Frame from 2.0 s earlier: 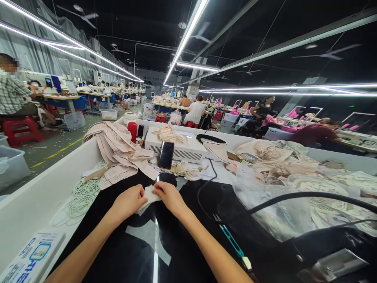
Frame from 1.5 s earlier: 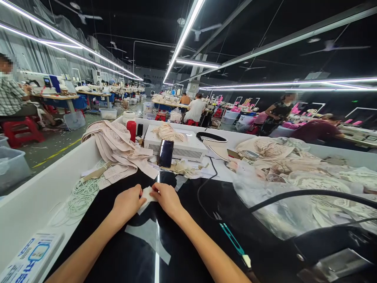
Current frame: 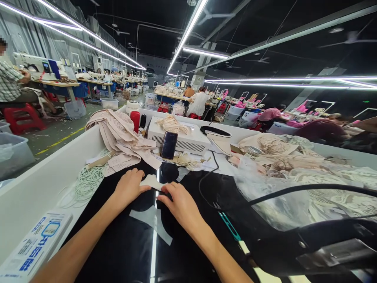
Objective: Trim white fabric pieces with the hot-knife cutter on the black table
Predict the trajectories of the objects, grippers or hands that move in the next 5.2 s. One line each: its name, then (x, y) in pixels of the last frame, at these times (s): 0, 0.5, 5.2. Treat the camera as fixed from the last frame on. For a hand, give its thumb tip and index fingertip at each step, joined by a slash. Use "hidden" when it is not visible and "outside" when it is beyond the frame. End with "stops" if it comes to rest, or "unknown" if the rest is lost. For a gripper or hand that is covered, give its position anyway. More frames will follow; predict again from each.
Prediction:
small stack of white fabric pieces: (151, 182) (156, 189) (156, 189)
left hand: (147, 187)/(144, 179) (157, 205)/(153, 205) (165, 193)/(163, 191)
right hand: (158, 198)/(160, 192) (158, 210)/(158, 213) unknown

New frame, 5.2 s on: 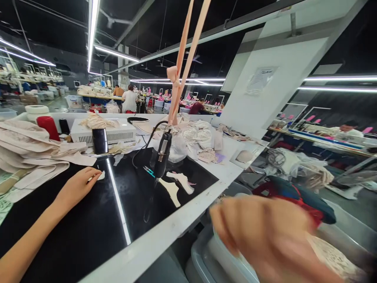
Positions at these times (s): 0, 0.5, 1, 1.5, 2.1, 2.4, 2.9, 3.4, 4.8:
sheer mesh fabric piece: hidden hidden hidden hidden hidden (173, 191) (173, 190) (180, 162) (127, 213)
left hand: (102, 175)/(103, 176) (139, 204)/(142, 207) (163, 213)/(170, 211) (167, 209)/(172, 206) (167, 211)/(174, 205) (168, 211)/(173, 198) (168, 212)/(173, 201) (168, 211)/(174, 203) (123, 204)/(118, 211)
right hand: (242, 237)/(216, 233) (177, 201)/(174, 200) (176, 204)/(175, 206) (177, 199)/(176, 207) (179, 195)/(178, 201) (178, 192)/(176, 197) (177, 193)/(176, 197) (193, 157)/(190, 160) (141, 207)/(143, 211)

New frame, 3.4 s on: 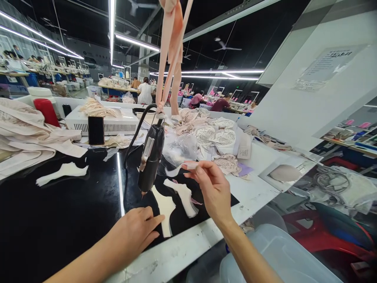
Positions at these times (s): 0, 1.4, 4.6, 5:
sheer mesh fabric piece: (177, 169) (93, 227) hidden (102, 207)
left hand: (153, 231)/(165, 221) (89, 214)/(83, 221) unknown
right hand: (197, 166)/(193, 168) (110, 225)/(114, 229) (185, 209)/(187, 212) (187, 207)/(187, 218)

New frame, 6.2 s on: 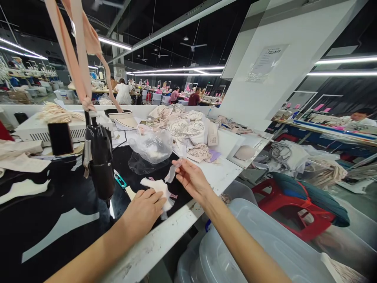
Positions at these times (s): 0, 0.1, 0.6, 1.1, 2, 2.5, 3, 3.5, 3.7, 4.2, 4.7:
sheer white fabric piece: (171, 173) (172, 168) (137, 217) (68, 259) (59, 226) (48, 250) (35, 259) (63, 228) (67, 221) (75, 217) (76, 218)
left hand: (161, 208)/(166, 201) (162, 207)/(166, 200) (130, 223)/(133, 209) (75, 244)/(70, 261) (35, 228)/(31, 249) (27, 234)/(20, 248) (19, 256)/(27, 261) (65, 219)/(61, 232) (66, 216)/(63, 226) (65, 219)/(64, 227) (66, 219)/(66, 228)
right hand: (180, 160)/(178, 163) (183, 155)/(182, 157) (141, 194)/(141, 206) (104, 199)/(84, 223) (80, 213)/(91, 232) (68, 234)/(74, 249) (53, 232)/(56, 245) (68, 215)/(76, 210) (80, 214)/(78, 223) (87, 210)/(79, 215) (93, 215)/(80, 214)

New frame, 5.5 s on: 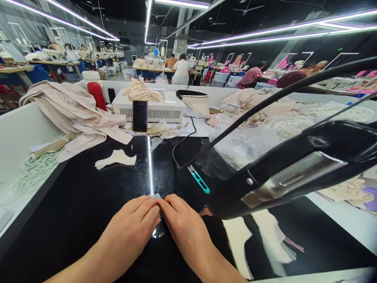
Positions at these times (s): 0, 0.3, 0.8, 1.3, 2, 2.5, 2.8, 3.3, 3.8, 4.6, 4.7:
black hot-knife cutter: (292, 173) (292, 173) (292, 173) (292, 173) (216, 160) (210, 158) (212, 157) (207, 161) (202, 161) (194, 159) (192, 158)
sheer white fabric piece: (157, 201) (157, 203) (158, 205) (170, 217) stops
left hand: (156, 217)/(160, 208) (158, 219)/(160, 207) (160, 221)/(159, 205) (163, 226)/(161, 216) (163, 232)/(164, 217) stops
right hand: (166, 206)/(157, 202) (168, 206)/(158, 202) (168, 206)/(157, 201) (288, 240)/outside (178, 178)/(199, 149) (176, 169)/(199, 139) (178, 167)/(201, 137) (178, 163)/(202, 136) (173, 169)/(198, 138) (165, 166)/(186, 142) (164, 164)/(181, 148)

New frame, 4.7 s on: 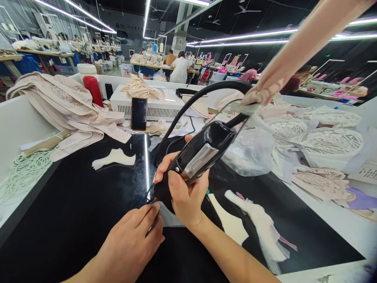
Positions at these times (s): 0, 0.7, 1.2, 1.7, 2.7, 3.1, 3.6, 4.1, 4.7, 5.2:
black hot-knife cutter: (195, 160) (271, 185) (253, 184) (263, 187) (262, 186) (255, 184) (217, 178) (196, 175) (180, 173) (177, 172)
left hand: (161, 235)/(162, 218) (160, 236)/(164, 218) (176, 243)/(176, 223) (182, 240)/(183, 223) (179, 237)/(184, 221) (173, 235)/(184, 224) (133, 234)/(139, 214) (133, 228)/(135, 224) (130, 223)/(134, 215) (124, 221)/(134, 216)
right hand: (168, 168)/(185, 150) (243, 206)/(254, 179) (233, 204)/(255, 166) (243, 205)/(254, 179) (229, 196)/(248, 178) (229, 199)/(245, 183) (170, 206)/(201, 178) (148, 209)/(171, 171) (133, 204)/(159, 169) (137, 198)/(159, 171)

